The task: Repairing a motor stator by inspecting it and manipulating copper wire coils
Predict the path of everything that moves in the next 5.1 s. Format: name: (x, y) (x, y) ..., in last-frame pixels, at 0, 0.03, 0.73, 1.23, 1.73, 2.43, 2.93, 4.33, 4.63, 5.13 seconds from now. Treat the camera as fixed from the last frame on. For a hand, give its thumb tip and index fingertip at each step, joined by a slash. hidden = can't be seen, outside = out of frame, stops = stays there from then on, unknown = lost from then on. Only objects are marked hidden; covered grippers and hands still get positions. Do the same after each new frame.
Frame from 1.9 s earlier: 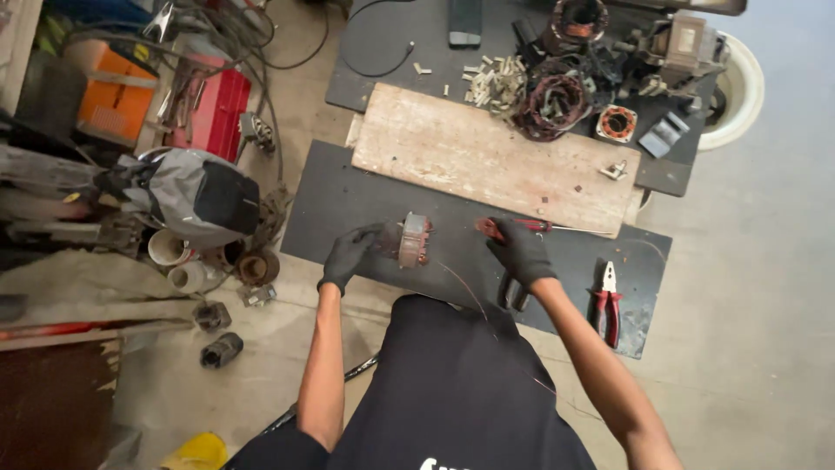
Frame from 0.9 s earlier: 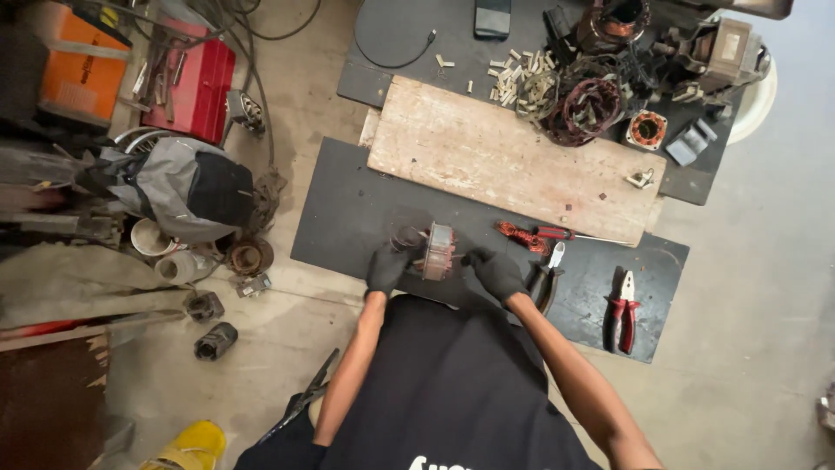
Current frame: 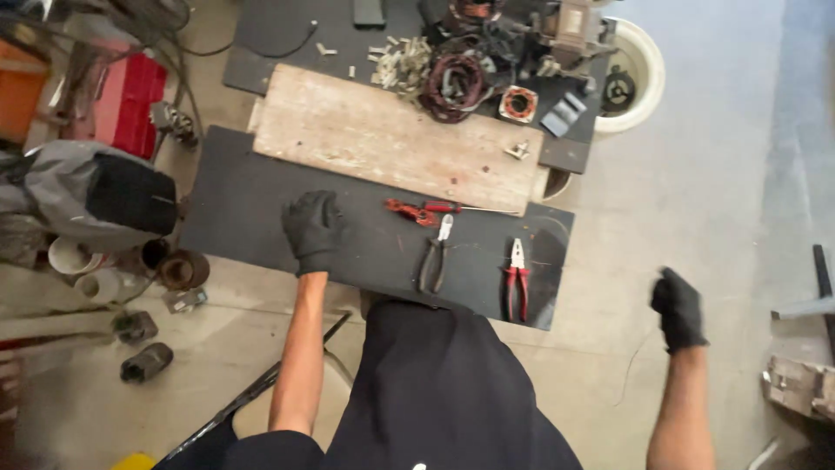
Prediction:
wound bundle of copper wire: (411, 211) (411, 211) (411, 211) (411, 234) (450, 281) (502, 452) outside outside outside outside
left hand: (335, 207)/(335, 198) (334, 206)/(335, 197) (338, 200)/(337, 195) (420, 241)/(410, 229) (448, 311)/(436, 295) outside outside outside outside outside
right hand: (664, 279)/(661, 267) (680, 287)/(676, 275) unknown

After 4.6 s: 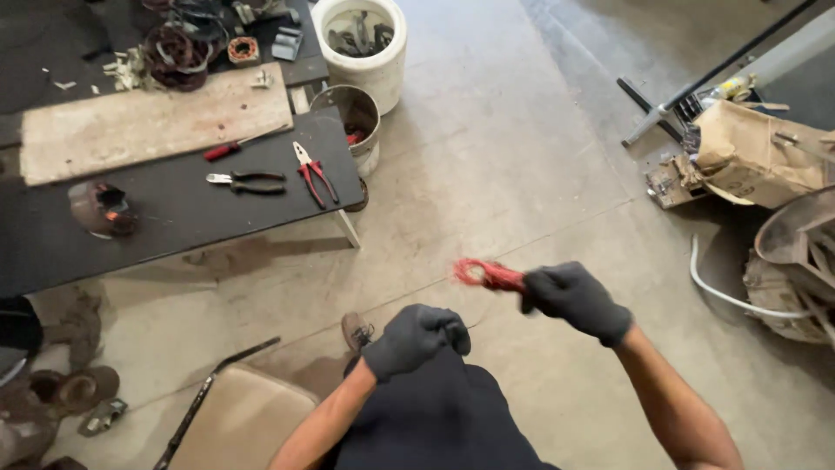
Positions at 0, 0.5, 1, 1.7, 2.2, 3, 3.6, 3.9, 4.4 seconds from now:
wound bundle of copper wire: (493, 275) (480, 297) (471, 346) (545, 221) (494, 248) (433, 300) (341, 279) (284, 261) (226, 247)
left hand: (454, 327)/(463, 324) (450, 304)/(456, 308) (453, 312)/(455, 315) (422, 302)/(415, 339) (434, 303)/(434, 328) (400, 296)/(410, 286) (306, 272)/(324, 256) (266, 271)/(264, 243) (204, 250)/(202, 233)
right hand: (522, 311)/(529, 310) (510, 316)/(521, 327) (505, 338)/(515, 355) (570, 242)/(551, 254) (518, 260)/(513, 283) (464, 312)/(473, 334) (362, 274)/(351, 277) (312, 267)/(322, 293) (255, 249)/(262, 271)

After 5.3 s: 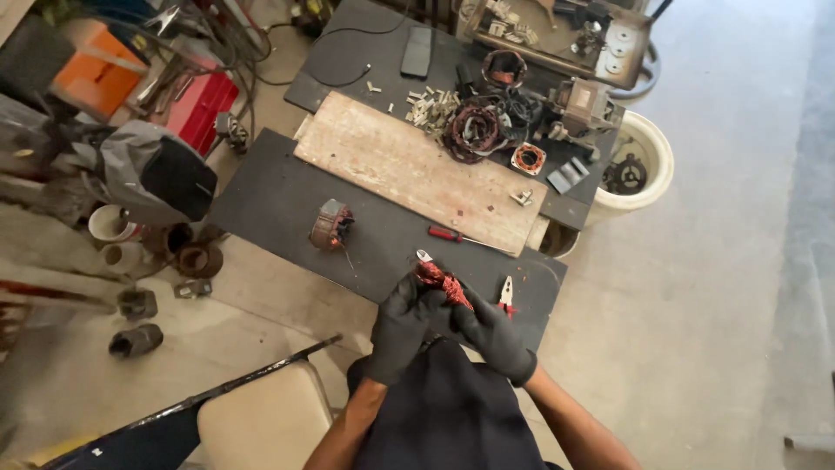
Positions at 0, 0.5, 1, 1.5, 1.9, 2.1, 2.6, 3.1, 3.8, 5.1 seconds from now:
wound bundle of copper wire: (446, 285) (412, 209) (328, 141) (357, 171) (396, 183) (403, 191) (388, 205) (329, 171) (232, 151) (345, 175)
left hand: (409, 292)/(424, 289) (400, 253)/(411, 235) (379, 238)/(391, 220) (392, 230)/(412, 213) (409, 238)/(418, 237) (415, 240)/(434, 222) (406, 248)/(414, 230) (380, 233)/(390, 215) (339, 221)/(351, 207) (379, 203)/(383, 201)
right hand: (466, 312)/(458, 300) (444, 259)/(413, 259) (397, 234)/(400, 279) (395, 293)/(400, 277) (428, 269)/(426, 262) (451, 269)/(445, 308) (427, 294)/(434, 283) (396, 255)/(391, 267) (344, 254)/(336, 270) (382, 238)/(384, 247)

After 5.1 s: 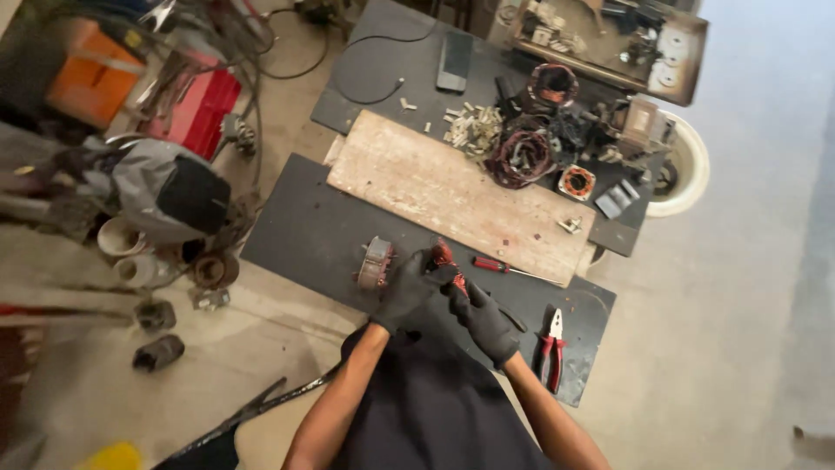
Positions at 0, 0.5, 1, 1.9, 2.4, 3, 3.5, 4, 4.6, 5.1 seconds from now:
grey motor stator with copper windings: (376, 264) (376, 264) (376, 264) (378, 269) (377, 252) (383, 250) (387, 248) (380, 261) (369, 265) (376, 262)
wound bundle of copper wire: (450, 268) (486, 308) (488, 270) (398, 193) stops
left hand: (447, 254)/(451, 251) (474, 290)/(472, 292) (356, 240)/(354, 237) (386, 247)/(381, 261) (372, 251)/(376, 258) (357, 242)/(359, 239) (375, 236)/(376, 237) (370, 249)/(374, 251) (359, 254)/(362, 252) (374, 255)/(371, 260)
right hand: (448, 288)/(447, 294) (451, 283)/(458, 276) (473, 277)/(487, 273) (396, 253)/(393, 270) (365, 274)/(368, 275) (406, 266)/(409, 261) (393, 270)/(397, 267) (403, 259)/(404, 251) (356, 253)/(373, 226) (372, 276)/(397, 241)

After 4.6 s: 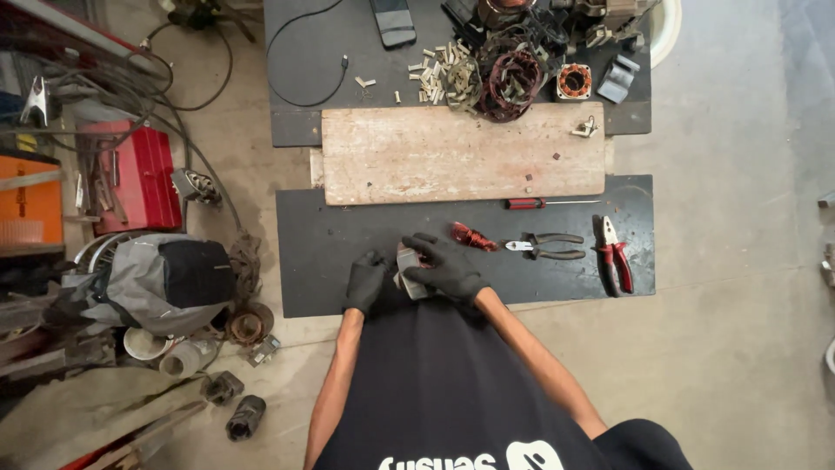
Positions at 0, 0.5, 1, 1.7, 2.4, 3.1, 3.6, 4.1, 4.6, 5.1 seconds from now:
left hand: (392, 260)/(391, 254) (415, 259)/(413, 264) (439, 262)/(440, 259) (412, 282)/(409, 275) (410, 264)/(407, 257) (407, 263)/(411, 265) (429, 269)/(428, 255) (406, 272)/(413, 262) (404, 271)/(416, 254) (391, 261)/(390, 257)
right hand: (405, 271)/(404, 235) (428, 282)/(431, 236) (432, 274)/(434, 269) (432, 268)/(433, 267) (444, 262)/(446, 253) (441, 265)/(436, 257) (441, 273)/(436, 260) (435, 263)/(434, 256) (436, 256)/(434, 249) (435, 263)/(433, 249)

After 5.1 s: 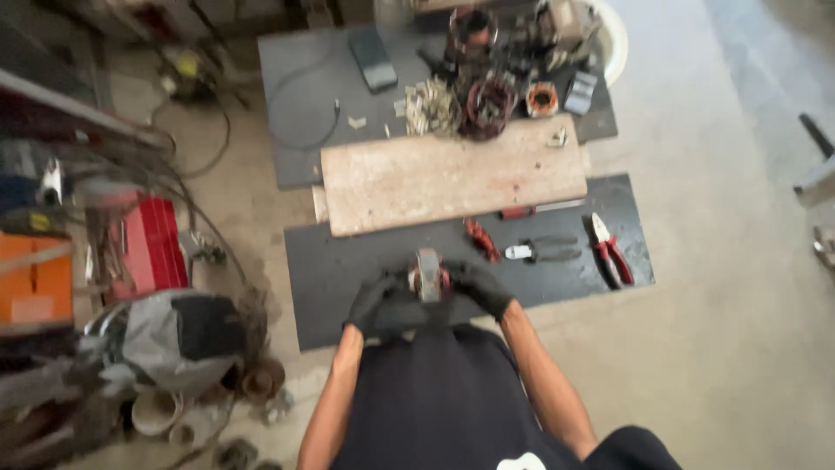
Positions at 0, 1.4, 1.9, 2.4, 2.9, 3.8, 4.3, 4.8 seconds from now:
left hand: (399, 276)/(398, 275) (417, 274)/(414, 270) (414, 280)/(419, 273) (421, 282)/(418, 267) (414, 279)/(413, 271) (422, 273)/(427, 273) (419, 280)/(417, 271) (418, 274)/(419, 266)
right hand: (442, 271)/(438, 260) (446, 265)/(441, 263) (440, 272)/(439, 269) (432, 282)/(431, 274) (447, 267)/(442, 264) (448, 275)/(447, 274) stops

